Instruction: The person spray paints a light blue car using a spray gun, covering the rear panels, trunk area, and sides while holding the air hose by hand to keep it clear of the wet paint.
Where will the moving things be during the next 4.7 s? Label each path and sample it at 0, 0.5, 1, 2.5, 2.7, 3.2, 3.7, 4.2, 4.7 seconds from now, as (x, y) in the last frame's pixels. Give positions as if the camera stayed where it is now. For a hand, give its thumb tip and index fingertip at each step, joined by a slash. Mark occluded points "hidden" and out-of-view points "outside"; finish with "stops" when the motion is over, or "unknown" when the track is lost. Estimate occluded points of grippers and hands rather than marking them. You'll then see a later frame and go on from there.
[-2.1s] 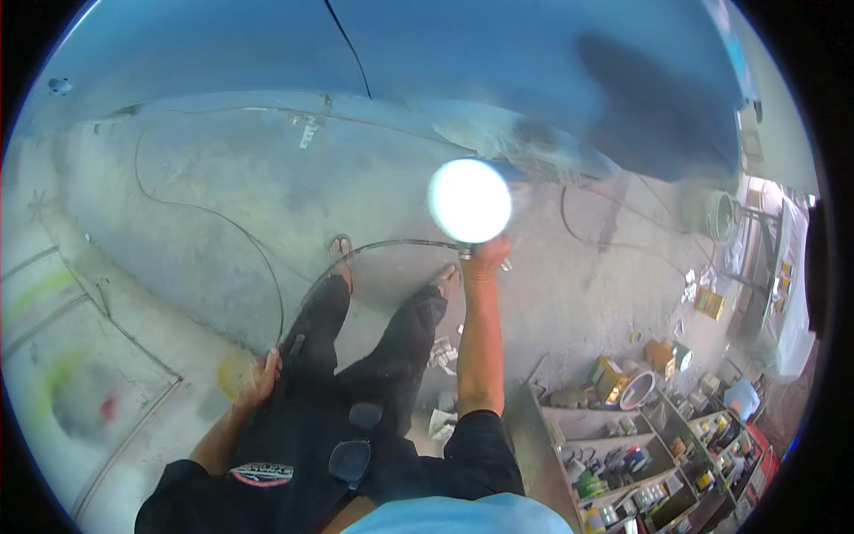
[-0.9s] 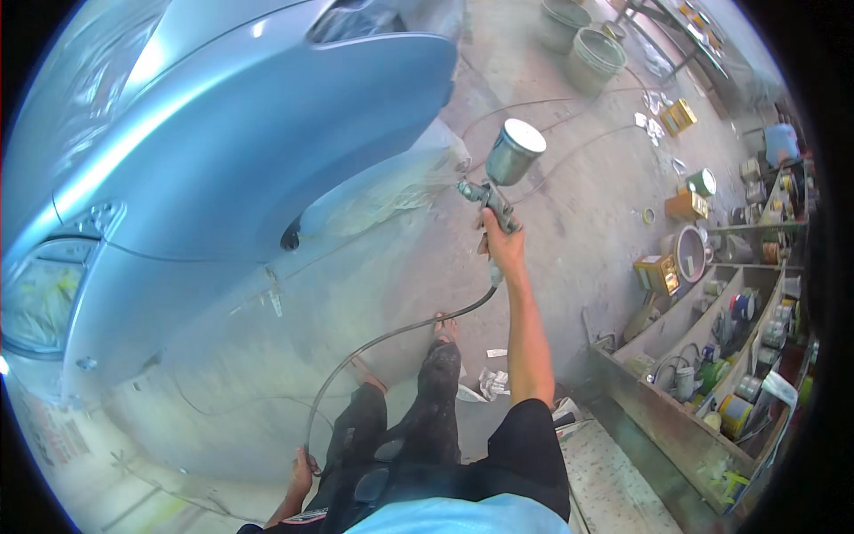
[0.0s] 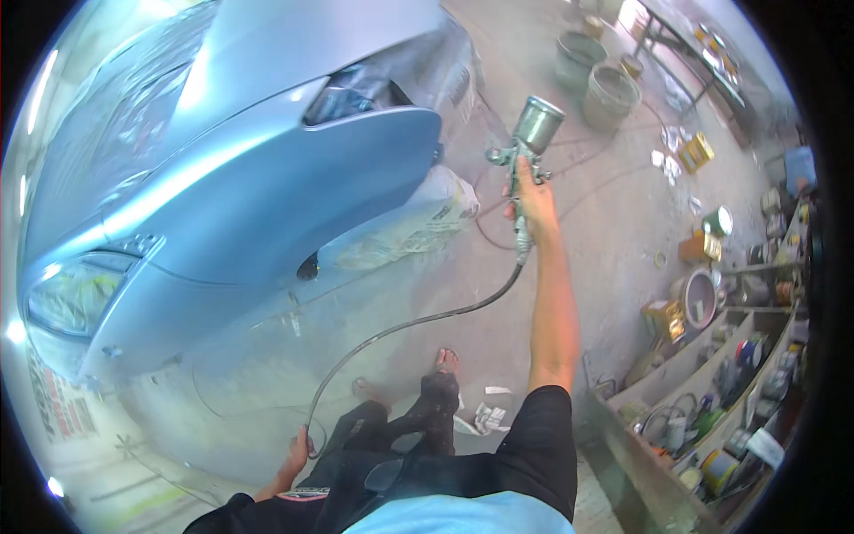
metal spray gun with paint cup: (526, 151) (482, 16) (501, 29) (598, 80) (597, 65) (601, 27) (657, 27) outside outside
long black air hose: (387, 332) (429, 307) (454, 288) (361, 431) (354, 420) (421, 417) (582, 156) (566, 137) (562, 60)
left hand: (300, 426)/(310, 448) (325, 413)/(335, 433) (346, 396)/(358, 410) (482, 319)/(482, 327) (519, 201)/(514, 209) (617, 119)/(615, 119) (672, 108)/(666, 108) (660, 69)/(657, 72) (628, 59)/(627, 62)
right hand: (518, 158)/(506, 179) (466, 30)/(469, 59) (508, 53)/(509, 80) (586, 99)/(573, 113) (581, 74)/(569, 90) (608, 40)/(595, 54) (660, 41)/(650, 48) (642, 12)/(635, 21) (608, 0)/(604, 11)

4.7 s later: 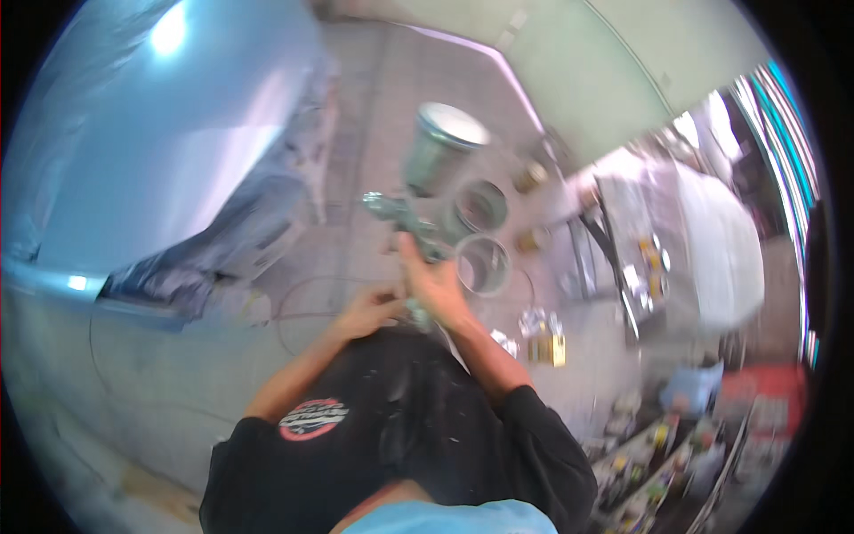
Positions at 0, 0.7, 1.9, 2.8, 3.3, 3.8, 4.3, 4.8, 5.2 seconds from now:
metal spray gun with paint cup: (422, 203) (512, 109) outside outside outside outside (98, 81) (104, 89) outside
long black air hose: (300, 284) (445, 269) (404, 69) (377, 51) (376, 41) (346, 90) (279, 183) (278, 201) (349, 114)
left hand: (410, 304)/(414, 301) (410, 281)/(404, 289) (370, 212)/(383, 225) (446, 171)/(464, 177) (438, 151)/(456, 157) (451, 204)/(467, 203) (464, 261)/(475, 249) (466, 285)/(473, 272) (434, 249)/(447, 245)
right hand: (411, 237)/(402, 244) (514, 121)/(493, 126) outside outside outside outside (86, 92)/(97, 99) (99, 90)/(108, 99) outside

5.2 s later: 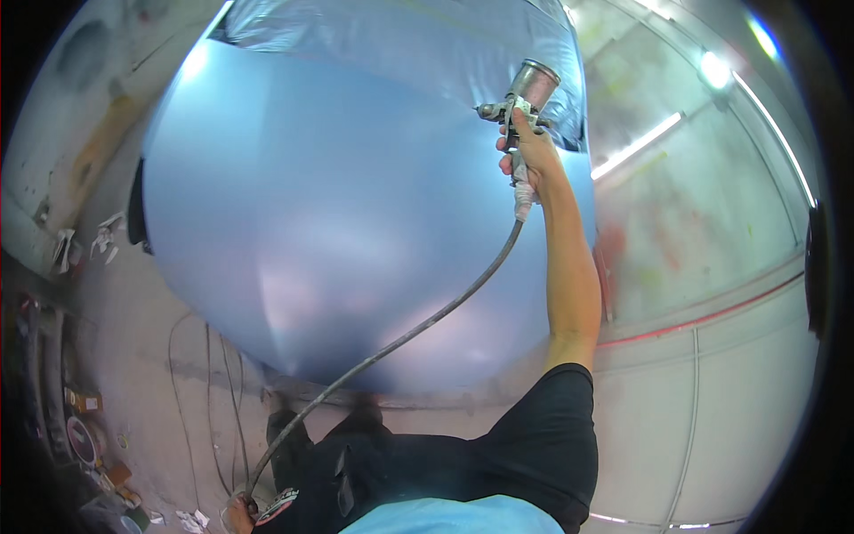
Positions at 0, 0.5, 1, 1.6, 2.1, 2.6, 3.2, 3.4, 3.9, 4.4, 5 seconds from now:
metal spray gun with paint cup: (520, 112) (559, 139) (588, 154) (453, 97) (434, 52) (523, 157) (624, 242) (624, 241) (620, 255) (604, 207) (142, 180)
long black air hose: (387, 351) (400, 349) (368, 348) (307, 397) (331, 358) (355, 386) (455, 386) (460, 388) (409, 404) (417, 392) (258, 380)
left hand: (234, 487)/(250, 495) (211, 443)/(223, 456) (178, 431)/(191, 446) (192, 527)/outside outside outside (312, 499)/(319, 507) (299, 494)/(307, 500) (240, 477)/(245, 481) (257, 471)/(274, 486) (218, 499)/(235, 509)
right hand: (516, 108)/(504, 133) (551, 137)/(545, 157) (559, 151)/(557, 169) (433, 79)/(419, 131) (405, 47)/(386, 73) (521, 160)/(501, 175) (622, 245)/(608, 254) (619, 243)/(607, 253) (613, 251)/(606, 259) (606, 211)/(589, 228) (124, 207)/(162, 224)

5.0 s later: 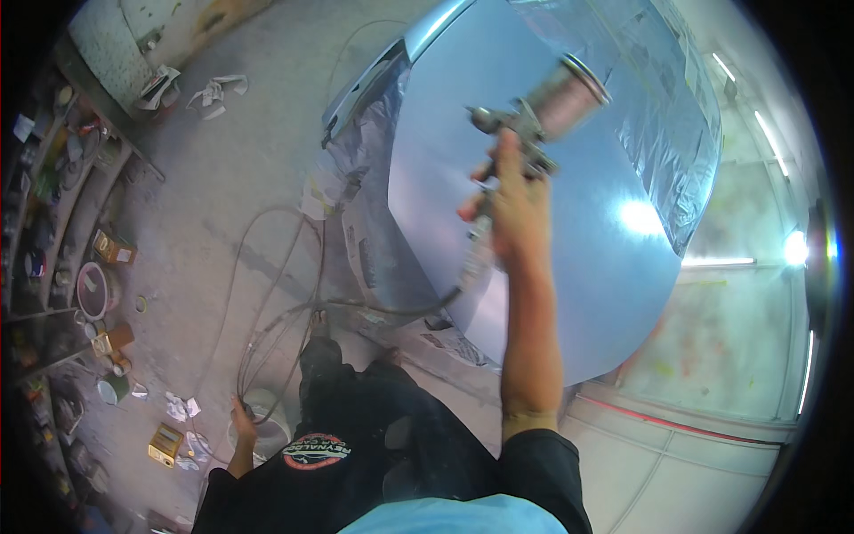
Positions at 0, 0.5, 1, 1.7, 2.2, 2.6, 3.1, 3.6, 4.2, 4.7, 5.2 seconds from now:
metal spray gun with paint cup: (527, 127) (618, 260) (659, 348) (662, 345) (636, 306) (483, 165) (471, 235) (438, 308) (455, 234) (583, 338) (640, 379)
long black air hose: (340, 303) (392, 333) (485, 373) (497, 367) (428, 341) (252, 264) (269, 298) (297, 302) (300, 302) (382, 367) (496, 397)
left hand: (233, 395)/(246, 412) (249, 394)/(257, 413) (352, 407)/(343, 417) (362, 373)/(348, 387) (278, 341)/(278, 361) (207, 324)/(207, 341) (228, 308)/(224, 325) (266, 320)/(260, 336) (236, 307)/(233, 325) (274, 320)/(263, 339) (388, 358)/(380, 367)
right hand: (514, 134)/(493, 158) (614, 274)/(589, 276) (655, 346)/(641, 349) (657, 338)/(649, 343) (629, 315)/(611, 320) (444, 183)/(436, 184) (432, 286)/(442, 262) (427, 366)/(433, 336) (429, 271)/(419, 258) (572, 353)/(550, 352) (640, 379)/(625, 379)

